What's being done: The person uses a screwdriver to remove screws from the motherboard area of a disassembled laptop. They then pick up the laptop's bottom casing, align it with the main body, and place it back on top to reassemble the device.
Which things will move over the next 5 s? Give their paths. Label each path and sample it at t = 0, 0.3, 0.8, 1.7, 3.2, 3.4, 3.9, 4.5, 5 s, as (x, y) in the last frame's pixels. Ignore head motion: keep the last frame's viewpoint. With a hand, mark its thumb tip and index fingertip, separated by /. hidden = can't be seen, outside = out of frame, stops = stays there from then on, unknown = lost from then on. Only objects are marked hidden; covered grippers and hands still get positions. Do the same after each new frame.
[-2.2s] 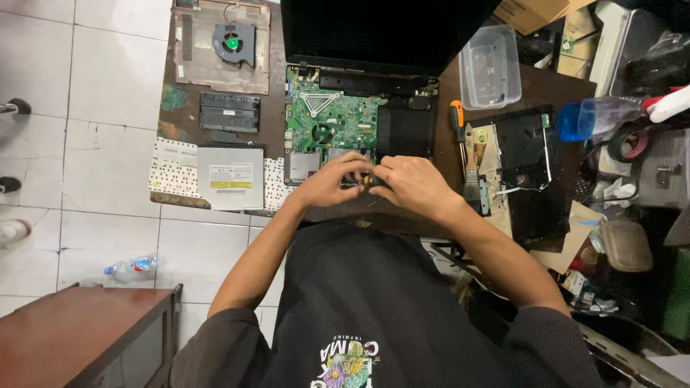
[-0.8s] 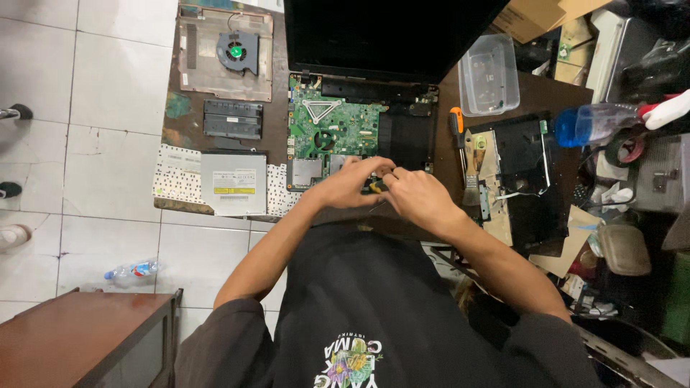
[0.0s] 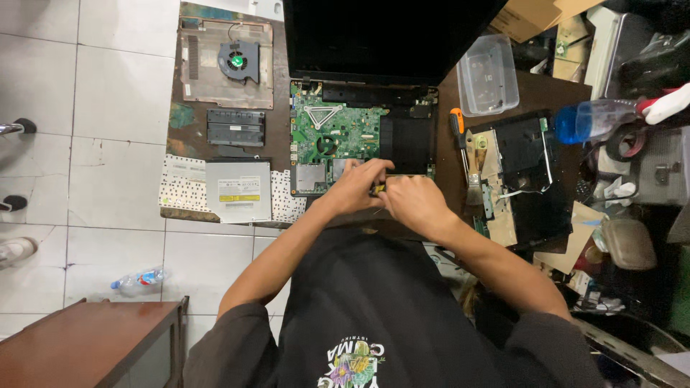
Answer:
yellow and black screwdriver: (378, 188) (375, 186) (374, 187) (406, 225) (409, 208) stops
wooden-handled paintbrush: (473, 175) (473, 175) (473, 175) (473, 175) (473, 175) (473, 175) (473, 175) (473, 175) (465, 159)
left hand: (382, 206)/(393, 166) (376, 198)/(384, 168) (373, 198)/(390, 177) (345, 214)/(361, 194) (391, 213)/(396, 180) (389, 217)/(396, 182) (387, 213)/(397, 181) (387, 209)/(399, 180) (394, 207)/(406, 183)
right hand: (383, 194)/(397, 192) (387, 202)/(385, 181) (379, 195)/(395, 191) (432, 228)/(429, 220) (405, 203)/(412, 174) (403, 204)/(409, 178) (399, 201)/(408, 181) (460, 182)/(491, 165) (462, 170)/(479, 155)

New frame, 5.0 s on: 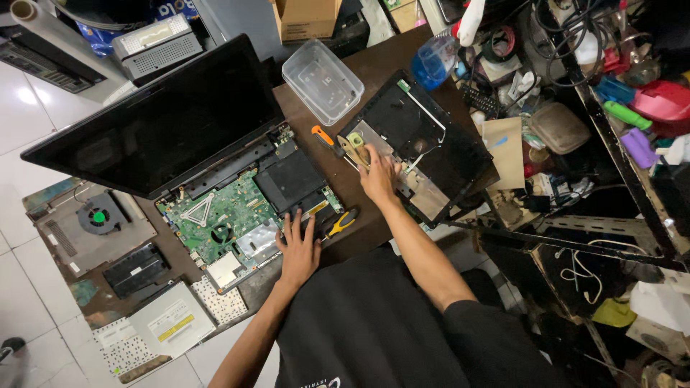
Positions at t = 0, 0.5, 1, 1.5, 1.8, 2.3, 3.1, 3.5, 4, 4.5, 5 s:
black laptop palm rest casing: (418, 148) (418, 148) (418, 148) (418, 148) (418, 148) (418, 148) (415, 159) (410, 157) (432, 155) (386, 148) (256, 183)
wooden-handled paintbrush: (357, 157) (359, 183) (350, 181) (345, 175) (344, 174) (357, 198) stops
small yellow-green tape roll: (355, 140) (350, 147) (333, 166) (333, 158) stops
left hand: (318, 242)/(314, 216) (317, 244)/(317, 218) (319, 245)/(321, 219) (313, 240)/(305, 215) (318, 244)/(304, 216) (317, 239)/(298, 213) (381, 138)/(366, 113) (382, 122)/(365, 107) (388, 114)/(377, 98) (295, 136)/(279, 115) (169, 245)/(136, 235)
right hand: (361, 169)/(366, 147) (357, 173)/(360, 145) (346, 186)/(341, 161) (345, 179)/(346, 159) (341, 177)/(346, 162) (367, 166)/(378, 154) (456, 205)/(469, 200) (455, 201)/(462, 199) (484, 201)/(493, 197) (470, 179)/(470, 174) (359, 144)/(356, 137)

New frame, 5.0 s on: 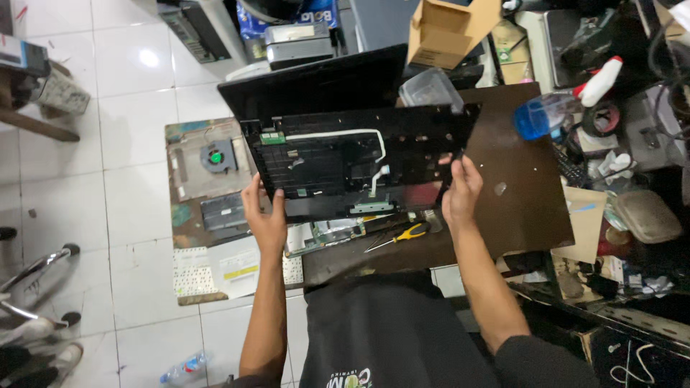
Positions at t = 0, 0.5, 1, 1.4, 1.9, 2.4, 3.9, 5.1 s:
black laptop palm rest casing: (361, 164) (334, 161) (338, 188) (339, 179) (342, 203) (342, 203) (378, 152) (339, 190)
left hand: (279, 190)/(258, 173) (244, 189)/(228, 184) (253, 201)/(245, 201) (259, 192)/(255, 182) (271, 225)/(265, 209) (265, 213)/(263, 203) (257, 187)/(218, 165) (273, 218)/(276, 215)
right hand: (457, 161)/(454, 155) (420, 140)/(416, 134) (402, 169)/(406, 158) (411, 151)/(412, 144) (406, 196)/(409, 178) (411, 193)/(409, 179) (427, 193)/(414, 181) (406, 186)/(415, 173)

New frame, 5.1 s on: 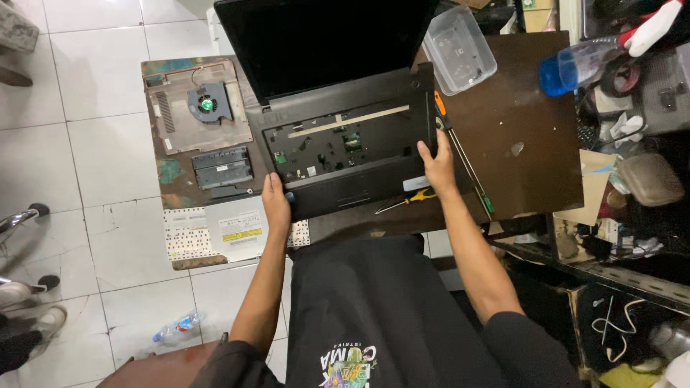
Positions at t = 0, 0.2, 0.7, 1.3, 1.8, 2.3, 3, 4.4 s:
black laptop palm rest casing: (347, 145) (349, 148) (348, 147) (346, 151) (348, 150) (347, 149) (365, 177) (398, 233)
left hand: (274, 176)/(275, 172) (279, 179)/(277, 172) (287, 182)/(273, 167) (290, 181)/(273, 166) (292, 180)/(274, 163) (294, 180)/(275, 165) (275, 209)/(274, 198) (291, 236)/(303, 248)
right hand: (421, 143)/(431, 128) (416, 144)/(429, 129) (412, 143)/(426, 132) (410, 144)/(425, 127) (412, 144)/(426, 126) (411, 144)/(426, 128) (479, 157)/(462, 154) (386, 190)/(376, 186)

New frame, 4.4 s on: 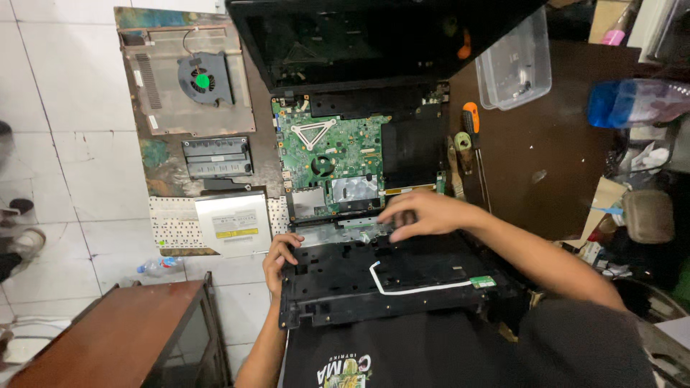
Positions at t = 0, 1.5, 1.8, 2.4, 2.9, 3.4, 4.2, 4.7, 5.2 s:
black laptop palm rest casing: (394, 269) (384, 220) (384, 223) (384, 223) (382, 218) (384, 218) (382, 194) (366, 190) (365, 196)
left hand: (281, 258)/(294, 268) (278, 219)/(287, 234) (279, 219)/(288, 235) (278, 219)/(288, 233) (277, 216)/(287, 230) (278, 216)/(289, 231) (289, 206)/(287, 217) (280, 201)/(280, 211) (285, 217)/(288, 228)
right hand: (391, 239)/(380, 223) (368, 184)/(369, 182) (369, 183)/(368, 183) (367, 185)/(366, 185) (368, 187)/(365, 186) (363, 199)/(360, 196) (354, 178)/(353, 180) (350, 178)/(362, 186) (356, 182)/(365, 187)

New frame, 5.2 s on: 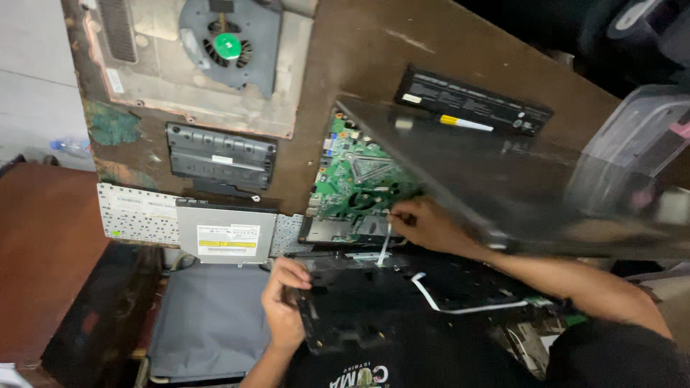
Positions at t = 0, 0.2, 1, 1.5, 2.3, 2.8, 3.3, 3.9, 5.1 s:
black laptop palm rest casing: (415, 296) (402, 319) (380, 378) (388, 370) (412, 336) (406, 263) (395, 233) (396, 219) (391, 219)
left hand: (309, 287)/(306, 291) (312, 323)/(307, 303) outside/(294, 340) outside/(295, 337) (297, 307)/(294, 315) (281, 253)/(281, 261) (295, 214)/(289, 203) (301, 199)/(289, 179) (297, 219)/(288, 203)
right hand: (388, 217)/(396, 226) (393, 227)/(396, 232) (380, 284)/(380, 280) (376, 303)/(374, 297) (510, 380)/(480, 340) (512, 261)/(500, 238) (493, 196)/(489, 182) (489, 176)/(486, 160) (480, 211)/(501, 202)

